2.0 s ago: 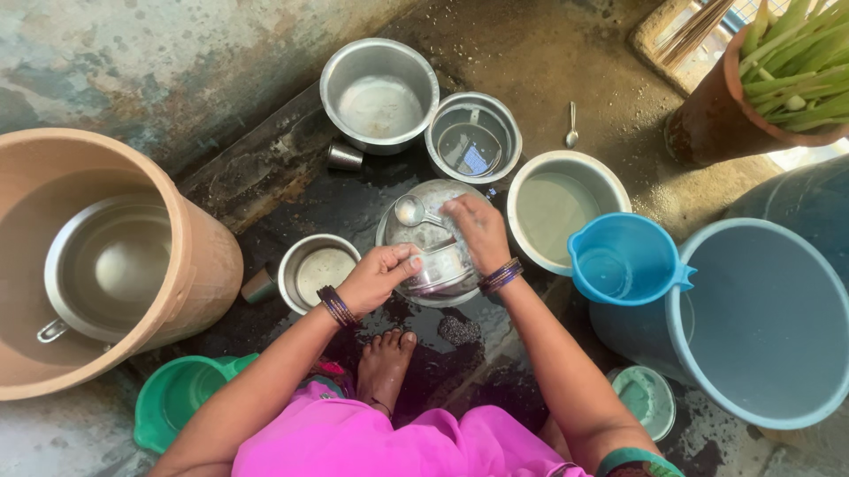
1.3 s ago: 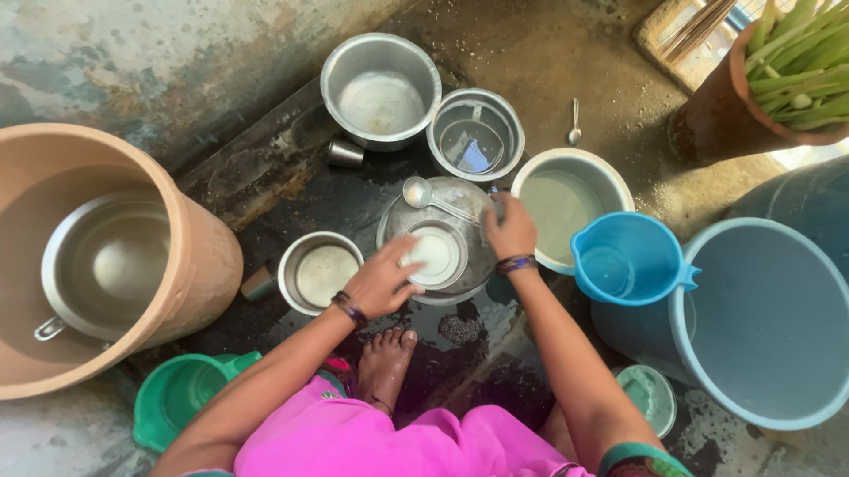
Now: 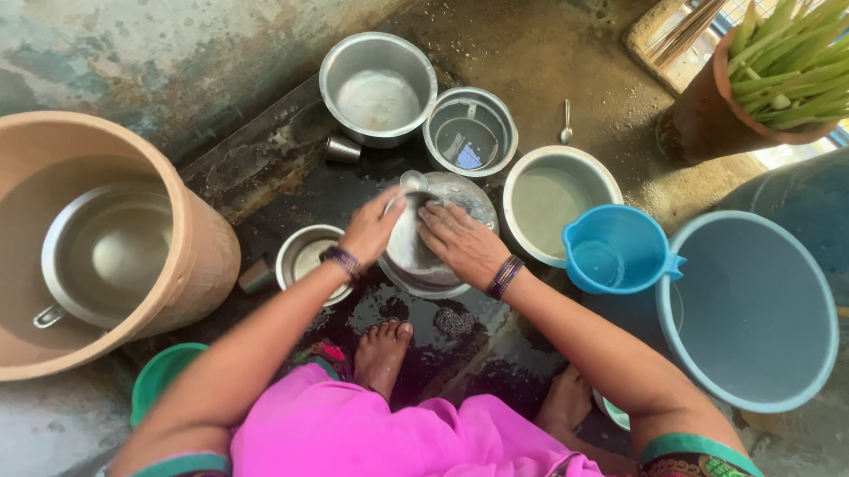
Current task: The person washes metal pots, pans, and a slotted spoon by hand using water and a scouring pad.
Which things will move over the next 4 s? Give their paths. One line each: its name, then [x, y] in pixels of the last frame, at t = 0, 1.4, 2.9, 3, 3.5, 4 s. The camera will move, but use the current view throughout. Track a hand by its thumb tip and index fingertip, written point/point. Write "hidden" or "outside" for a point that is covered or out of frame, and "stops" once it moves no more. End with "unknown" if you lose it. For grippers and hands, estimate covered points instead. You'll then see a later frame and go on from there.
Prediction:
small steel bowl: [419, 235] [459, 247] [465, 237] [465, 250] [458, 250] [454, 261]
left hand: [403, 199]/[401, 187] [466, 211]/[472, 197] [465, 222]/[457, 196] [467, 216]/[470, 205] [455, 219]/[459, 209] [464, 236]/[457, 219]
right hand: [440, 255]/[419, 224] [473, 267]/[464, 237] [443, 274]/[447, 256] [442, 287]/[442, 263] [414, 312]/[425, 263] [441, 300]/[436, 284]

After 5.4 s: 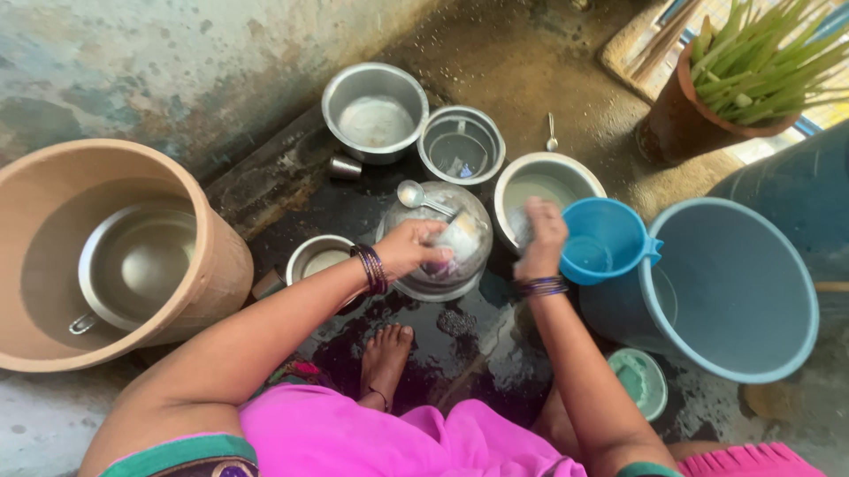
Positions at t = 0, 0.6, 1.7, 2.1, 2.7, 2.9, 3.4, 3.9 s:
small steel bowl: [455, 244] [480, 252] [439, 230] [437, 227] [450, 243] [460, 251] [460, 239] [450, 241]
scouring pad: [521, 228] [493, 213] hidden hidden hidden hidden hidden hidden
left hand: [450, 252]/[453, 226] [456, 263]/[467, 254] [417, 207]/[430, 206] [412, 199]/[426, 200] [468, 266]/[460, 217] [467, 272]/[468, 238] [463, 257]/[461, 233] [465, 264]/[463, 234]
right hand: [518, 213]/[530, 197] [496, 182]/[476, 183] [452, 233]/[456, 194] [458, 223]/[468, 184] [463, 221]/[446, 205] [477, 218]/[457, 202] [486, 197]/[463, 195] [463, 213]/[451, 200]

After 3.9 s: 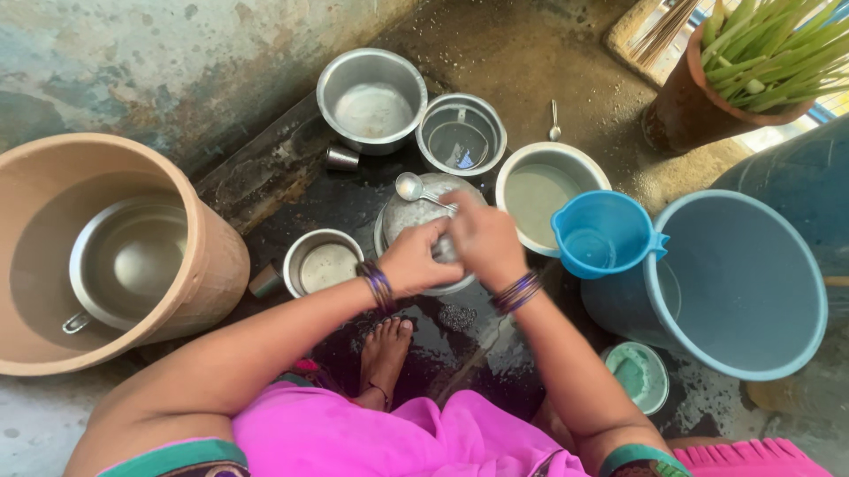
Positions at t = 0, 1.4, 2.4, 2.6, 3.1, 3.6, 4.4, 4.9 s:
small steel bowl: [448, 245] [438, 232] [438, 228] [449, 234] [452, 239] [455, 248] [450, 249] [428, 241]
scouring pad: hidden [492, 238] [487, 195] [486, 186] hidden hidden hidden hidden
left hand: [464, 269]/[462, 239] [413, 198]/[428, 200] [421, 198]/[437, 201] [438, 217]/[447, 218] [445, 222]/[453, 231] [443, 228]/[451, 236] [445, 233]/[442, 248] [424, 210]/[414, 201]
right hand: [462, 217]/[450, 203] [446, 234]/[436, 216] [438, 229]/[441, 215] [472, 178]/[474, 156] [474, 186]/[457, 172] [479, 191]/[460, 189] [468, 192]/[457, 195] [449, 217]/[446, 211]

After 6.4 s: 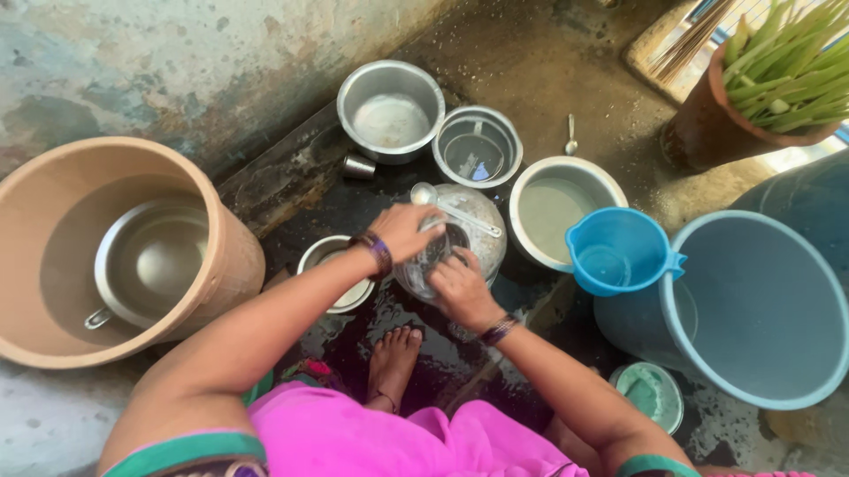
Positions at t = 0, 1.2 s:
small steel bowl: [432, 258] [435, 238]
left hand: [441, 228]/[440, 214] [439, 208]/[444, 197]
right hand: [430, 281]/[434, 272] [399, 286]/[421, 251]

